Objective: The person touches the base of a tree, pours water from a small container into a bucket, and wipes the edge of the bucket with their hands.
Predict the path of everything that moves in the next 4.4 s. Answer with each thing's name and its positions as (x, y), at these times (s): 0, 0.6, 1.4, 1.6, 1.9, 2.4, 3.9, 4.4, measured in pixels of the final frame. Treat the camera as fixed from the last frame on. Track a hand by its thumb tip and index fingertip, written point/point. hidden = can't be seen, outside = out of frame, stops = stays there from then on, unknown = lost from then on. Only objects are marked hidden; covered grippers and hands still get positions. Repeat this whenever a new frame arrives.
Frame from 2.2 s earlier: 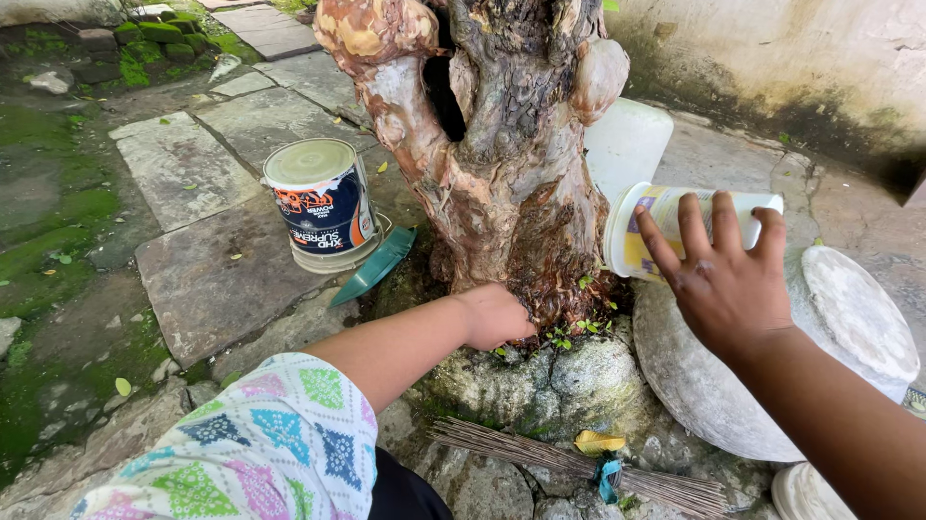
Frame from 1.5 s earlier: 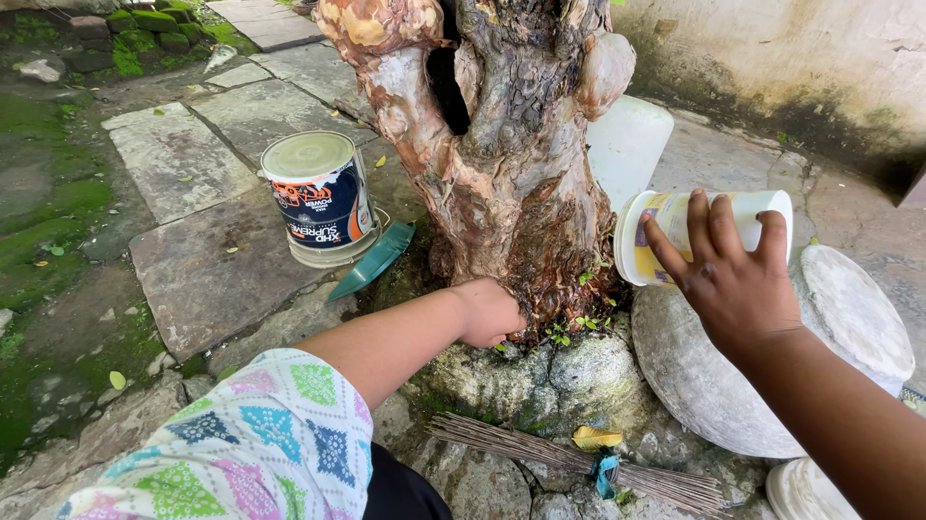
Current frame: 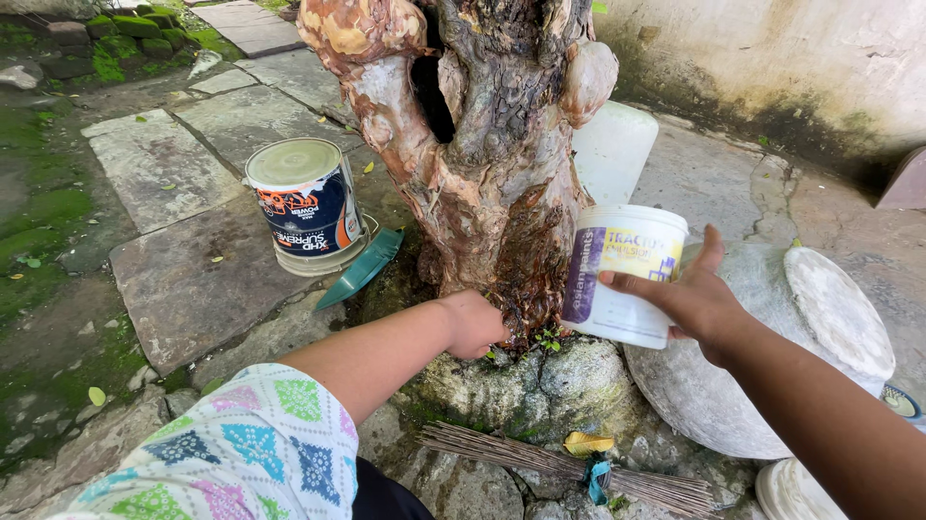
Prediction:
small white plastic paint tub with purple and yellow label: (625, 274) (637, 269) (627, 280) (630, 277) (638, 269) (658, 225) (645, 228) (656, 242)
left hand: (478, 348)/(488, 338) (475, 348)/(488, 337) (508, 302)/(527, 276) (504, 284)/(526, 246) (508, 281)/(527, 240) (583, 256)/(583, 189) (603, 292)/(583, 179) (618, 318)/(595, 199)
right hand: (615, 282)/(718, 240) (617, 289)/(711, 232) (607, 312)/(686, 215) (608, 307)/(689, 214) (613, 300)/(700, 207) (633, 280)/(723, 182) (612, 273)/(747, 177) (630, 294)/(742, 205)

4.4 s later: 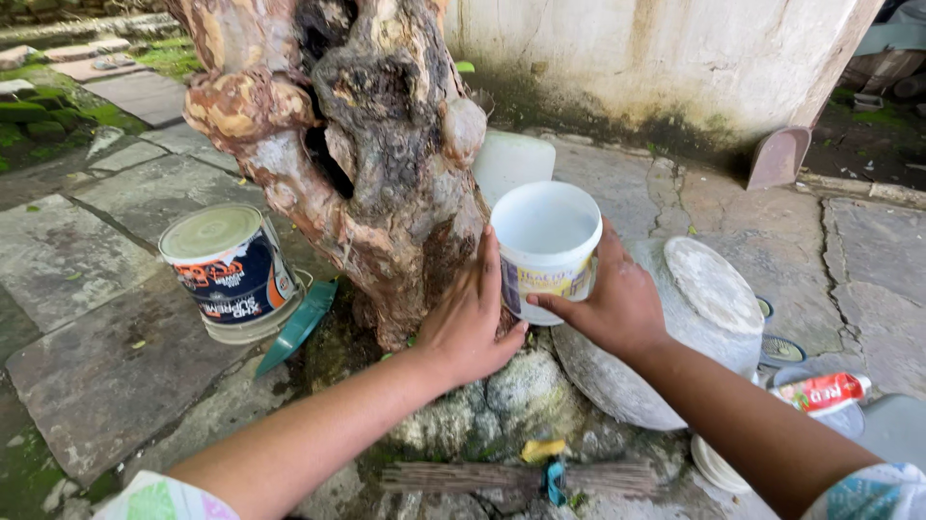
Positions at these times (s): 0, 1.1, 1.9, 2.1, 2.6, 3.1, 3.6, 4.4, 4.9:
small white plastic paint tub with purple and yellow label: (546, 254) (575, 271) (661, 280) (735, 295) (897, 355) outside outside outside outside
left hand: (527, 325)/(484, 226) (572, 341)/(517, 243) (677, 351)/(610, 263) (744, 374)/(676, 275) (870, 435)/(809, 303) outside/(921, 352) outside outside outside
right hand: (532, 302)/(606, 213) (570, 319)/(637, 220) (623, 315)/(703, 271) (693, 326)/(795, 288) (833, 383)/outside outside outside outside outside

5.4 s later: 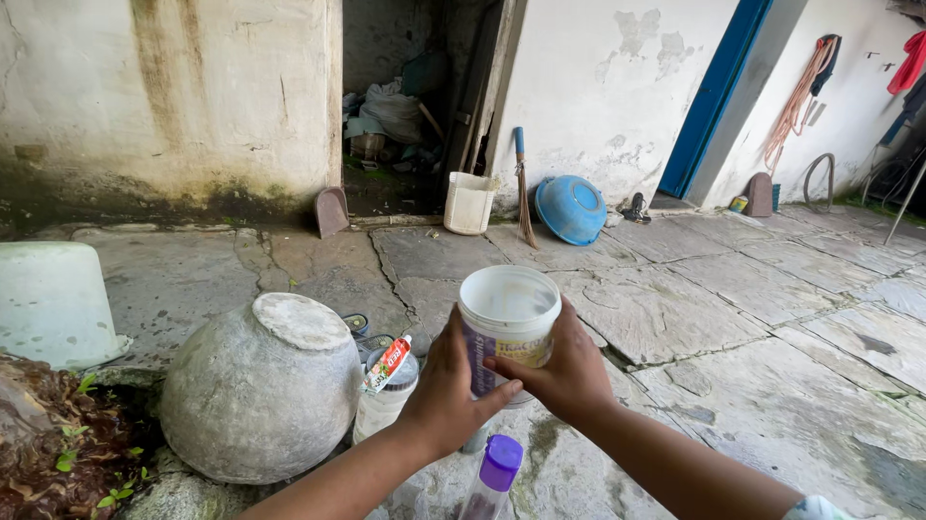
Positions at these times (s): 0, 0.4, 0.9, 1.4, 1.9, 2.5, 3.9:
small white plastic paint tub with purple and yellow label: (508, 332) (489, 320) (494, 314) (516, 301) (516, 319) (522, 335) (578, 344)
left hand: (515, 389)/(450, 306) (499, 370)/(439, 296) (511, 356)/(461, 301) (511, 363)/(472, 313) (622, 395)/(637, 375) (534, 376)/(553, 330) (586, 383)/(616, 344)
right hand: (493, 362)/(551, 288) (475, 355)/(526, 284) (490, 350)/(534, 276) (514, 338)/(530, 262) (520, 356)/(508, 300) (535, 373)/(529, 333) (582, 381)/(586, 331)

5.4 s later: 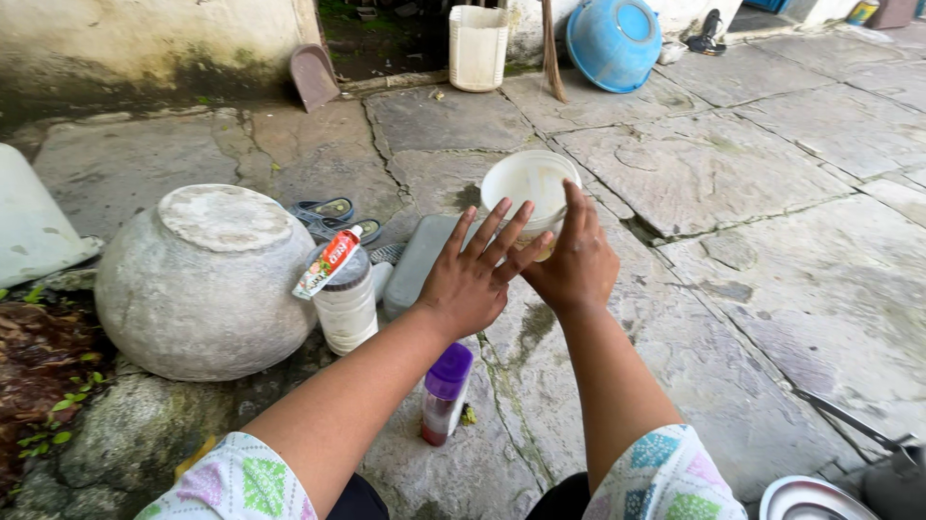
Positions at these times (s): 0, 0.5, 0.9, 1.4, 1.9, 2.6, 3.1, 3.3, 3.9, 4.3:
small white plastic paint tub with purple and yellow label: (531, 207) (558, 220) (587, 223) (633, 219) (684, 260) (843, 303) outside outside outside outside
left hand: (500, 277)/(546, 235) (528, 298)/(575, 268) (547, 288)/(534, 211) (594, 321)/(576, 233) (636, 330)/(615, 264) (720, 375)/(722, 307) outside outside outside/(925, 463) outside
right hand: (512, 245)/(571, 180) (549, 264)/(593, 199) (552, 243)/(640, 201) (593, 229)/(711, 205) (636, 253)/(759, 257) (790, 297)/outside outside outside outside outside

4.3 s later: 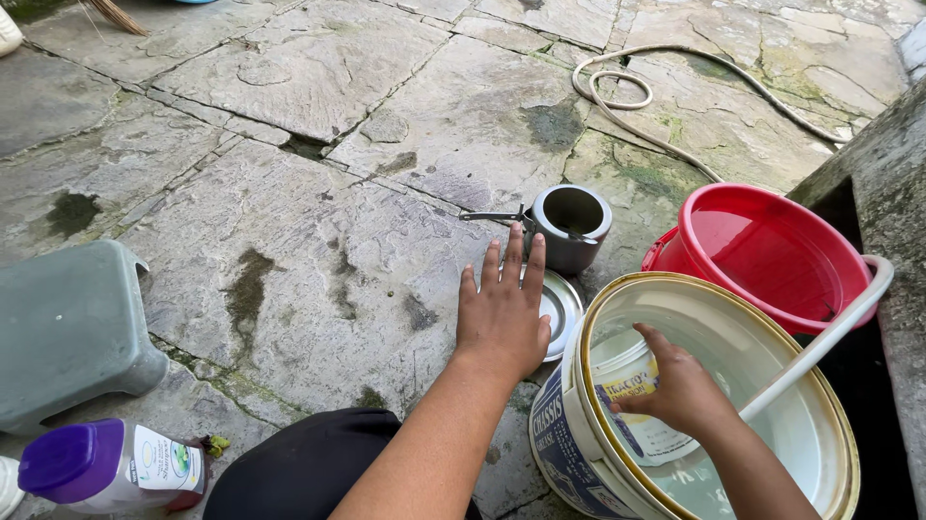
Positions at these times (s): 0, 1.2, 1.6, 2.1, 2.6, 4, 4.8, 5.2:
small white plastic paint tub with purple and yellow label: (639, 397) (634, 389) (634, 401) (630, 391) (644, 369) outside outside outside
left hand: (541, 322)/(535, 236) (539, 354)/(526, 281) (544, 376)/(525, 307) (549, 380)/(533, 311) (545, 388)/(529, 317) (113, 303)/outside outside outside
right hand: (610, 415)/(635, 323) (599, 389)/(638, 327) (609, 383)/(646, 341) (610, 380)/(641, 350) (633, 380)/(674, 364) outside/(89, 220) outside outside

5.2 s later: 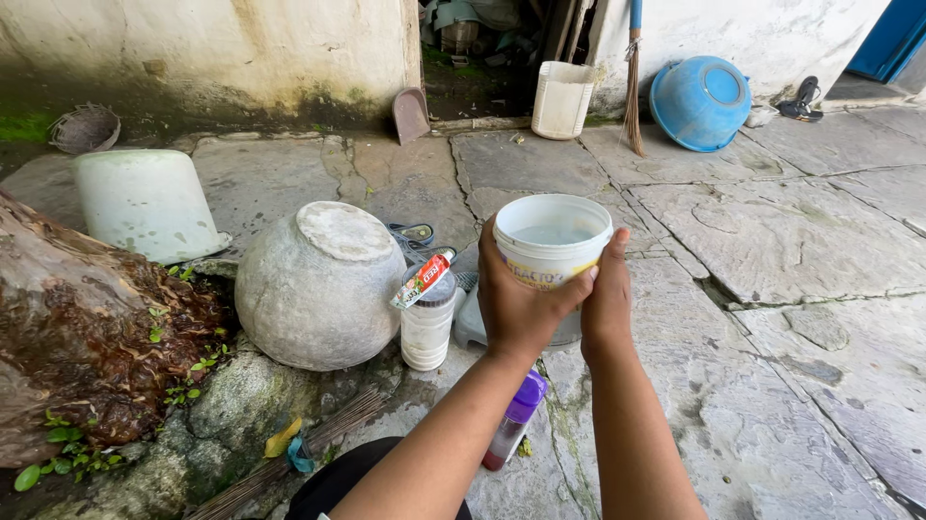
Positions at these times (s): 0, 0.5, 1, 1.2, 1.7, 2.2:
small white plastic paint tub with purple and yellow label: (551, 257) (546, 265) (501, 258) (495, 268) (519, 249) (517, 191)
left hand: (592, 271)/(506, 213) (592, 268)/(506, 216) (538, 261)/(461, 202) (523, 274)/(462, 215) (535, 265)/(488, 204) (529, 198)/(488, 160)
right hand: (628, 234)/(578, 230) (625, 238)/(574, 223) (539, 257)/(538, 217) (481, 327)/(533, 235) (495, 282)/(560, 222) (499, 218)/(549, 164)

